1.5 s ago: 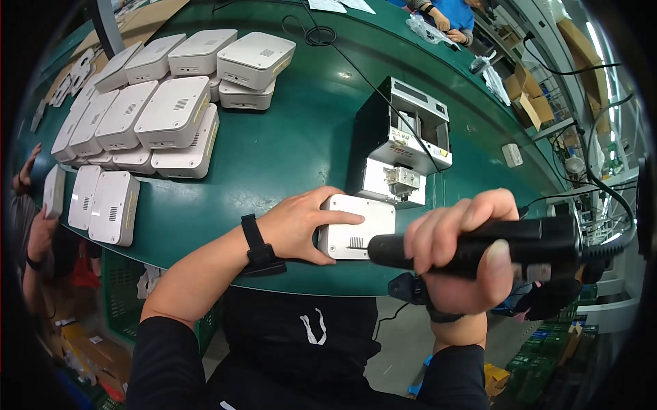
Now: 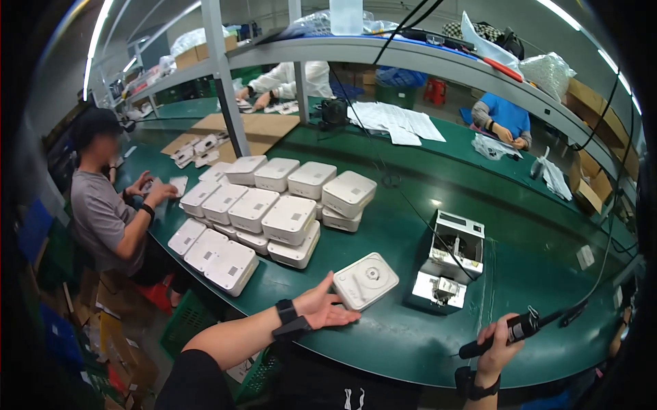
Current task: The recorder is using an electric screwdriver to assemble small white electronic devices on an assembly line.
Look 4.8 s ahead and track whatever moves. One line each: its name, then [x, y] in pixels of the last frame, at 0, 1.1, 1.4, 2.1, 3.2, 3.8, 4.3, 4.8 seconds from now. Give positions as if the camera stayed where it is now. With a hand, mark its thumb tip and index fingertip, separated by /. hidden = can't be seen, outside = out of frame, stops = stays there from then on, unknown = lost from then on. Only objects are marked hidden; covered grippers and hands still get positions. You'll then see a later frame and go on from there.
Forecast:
black electric screwdriver: [500, 335] [508, 336] [509, 340] [496, 260] [505, 279] [471, 278] [475, 280] [488, 274]
white plastic device: [365, 281] [422, 195] stops
white plastic device: [231, 269] [256, 286] [375, 330] [405, 325] stops
left hand: [337, 274]/[356, 297] [262, 311]/[256, 283] [353, 352]/[377, 331] [377, 346]/[403, 317] [378, 346]/[403, 315] [379, 346]/[405, 316] stops
right hand: [502, 319]/[503, 318] [516, 319]/[514, 320] [512, 321]/[514, 320] [494, 244]/[490, 244] [509, 257]/[502, 257] [476, 261]/[472, 260] [480, 263]/[475, 264] [494, 253]/[488, 250]

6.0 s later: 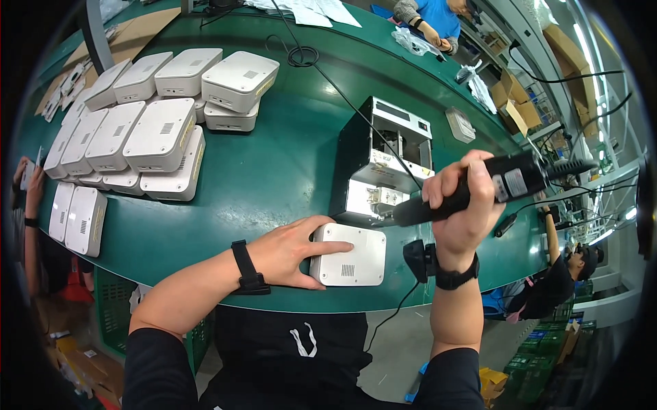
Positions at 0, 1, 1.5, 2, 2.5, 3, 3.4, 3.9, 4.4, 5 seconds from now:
black electric screwdriver: [470, 191] [418, 216] [486, 200] [481, 249] [464, 264] [486, 203] [469, 258] [443, 280] [487, 214] [422, 294]
white plastic device: [349, 255] [340, 259] [350, 253] [353, 251] [356, 250] [356, 252] [346, 248] [344, 249] [350, 250] [335, 250]
left hand: [321, 284]/[351, 247] [320, 285]/[352, 249] [315, 279]/[345, 240] stops
right hand: [481, 164]/[467, 160] [398, 201]/[397, 189] [491, 170]/[482, 168] [485, 228]/[475, 222] [464, 254]/[459, 244] [491, 176]/[481, 170] [483, 241]/[468, 224] [438, 279]/[434, 257] [495, 191]/[486, 179] [428, 305]/[424, 256]

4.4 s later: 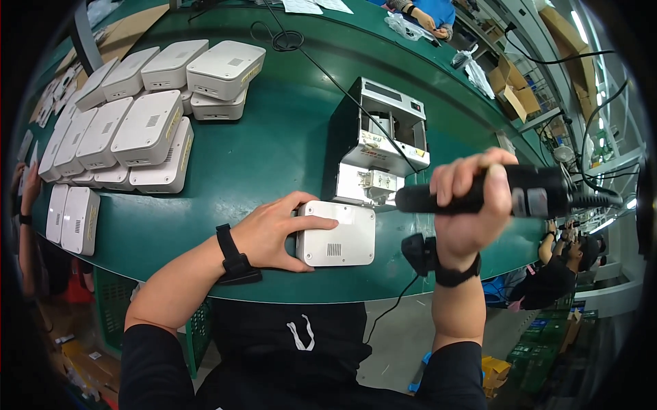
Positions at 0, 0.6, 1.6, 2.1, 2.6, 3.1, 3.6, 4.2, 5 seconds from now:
black electric screwdriver: [485, 194] [411, 280] [486, 261] [468, 242] [452, 239] [470, 251] [461, 247] [503, 192] [459, 202]
white plastic device: [337, 235] [333, 233] [334, 259] [267, 282] [316, 99] [486, 108] stops
white plastic device: [80, 220] [80, 220] [80, 220] [80, 220] [80, 220] [80, 220] [141, 242] [339, 256] hidden
left hand: [307, 265]/[334, 225] [309, 264]/[336, 222] [307, 275]/[332, 231] [257, 269]/[249, 219] [267, 119]/[279, 126] [176, 233]/[160, 209] [155, 263]/[122, 235] [320, 287]/[345, 244] unknown
right hand: [492, 168]/[482, 156] [416, 292]/[414, 237] [506, 243]/[499, 217] [474, 224]/[491, 201] [439, 227]/[450, 220] [474, 241]/[476, 226] [466, 232]/[467, 222] [513, 161]/[500, 155] [450, 180]/[447, 178]

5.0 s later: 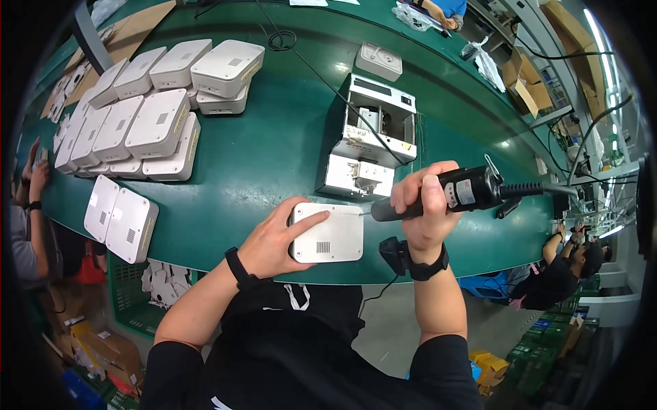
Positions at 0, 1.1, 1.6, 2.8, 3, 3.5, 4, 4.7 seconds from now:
black electric screwdriver: [437, 197] [429, 181] [408, 175] [392, 195] [390, 196] [447, 162] [440, 224] [428, 226]
white plastic device: hidden [332, 230] [334, 231] [346, 240] [346, 240] [322, 228] [318, 223] hidden
right hand: [428, 175]/[427, 173] [427, 155]/[424, 150] [398, 156]/[399, 153] [368, 180]/[375, 174] [372, 176]/[377, 169] [444, 137]/[442, 134] [430, 214]/[429, 197] [418, 217]/[418, 204]

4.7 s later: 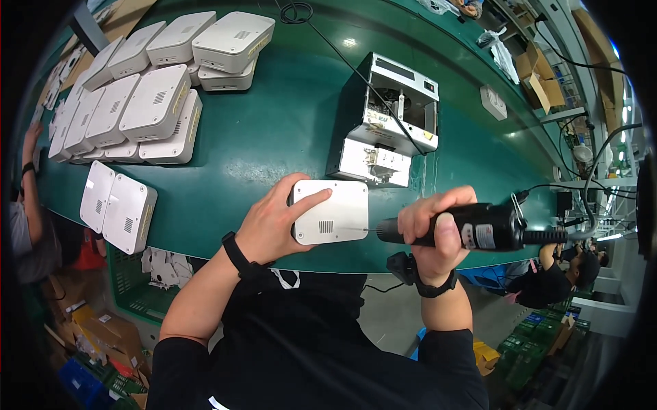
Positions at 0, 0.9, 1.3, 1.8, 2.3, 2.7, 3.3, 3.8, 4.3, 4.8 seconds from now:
black electric screwdriver: [451, 228] [478, 168] [439, 255] [416, 264] [482, 190] [441, 264] [367, 281] [457, 263] [455, 243] [459, 237]
white plastic device: hidden [329, 216] [321, 213] [321, 211] [324, 215] [321, 212] [318, 214] [293, 229] [278, 150] [375, 11]
right hand: [442, 218]/[442, 201] [473, 142]/[469, 132] [436, 258]/[435, 220] [392, 274]/[405, 235] [486, 168]/[480, 149] [451, 265]/[445, 218] [330, 299]/[355, 243] [474, 270]/[459, 227] [456, 226]/[463, 220] [458, 220]/[461, 217]

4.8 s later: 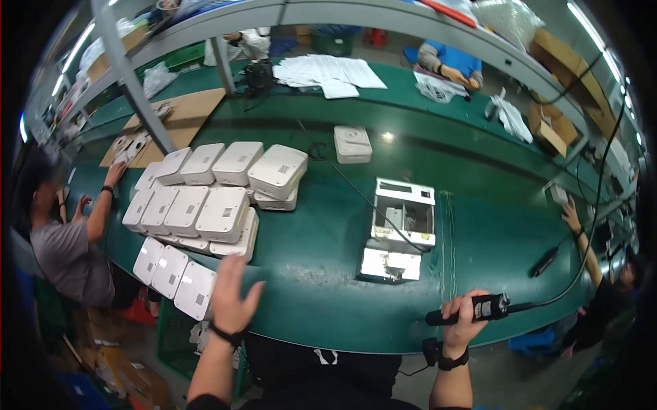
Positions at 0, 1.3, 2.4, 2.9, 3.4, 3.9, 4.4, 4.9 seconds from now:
black electric screwdriver: [468, 311] [450, 268] [455, 255] [428, 266] [423, 264] [448, 252] [407, 280] [408, 278]
white plastic device: [197, 290] [359, 307] [364, 304] [363, 304] [365, 303] [379, 307] stops
left hand: [258, 288]/[240, 257] [346, 328]/[361, 289] [350, 325]/[365, 288] [351, 325]/[367, 287] [351, 325]/[367, 287] [364, 328]/[384, 295] stops
right hand: [465, 296]/[469, 293] [446, 247]/[443, 241] [450, 235]/[447, 228] [424, 249]/[419, 241] [419, 252]/[418, 245] [447, 235]/[442, 227] [397, 273]/[400, 258] [398, 267]/[402, 258]

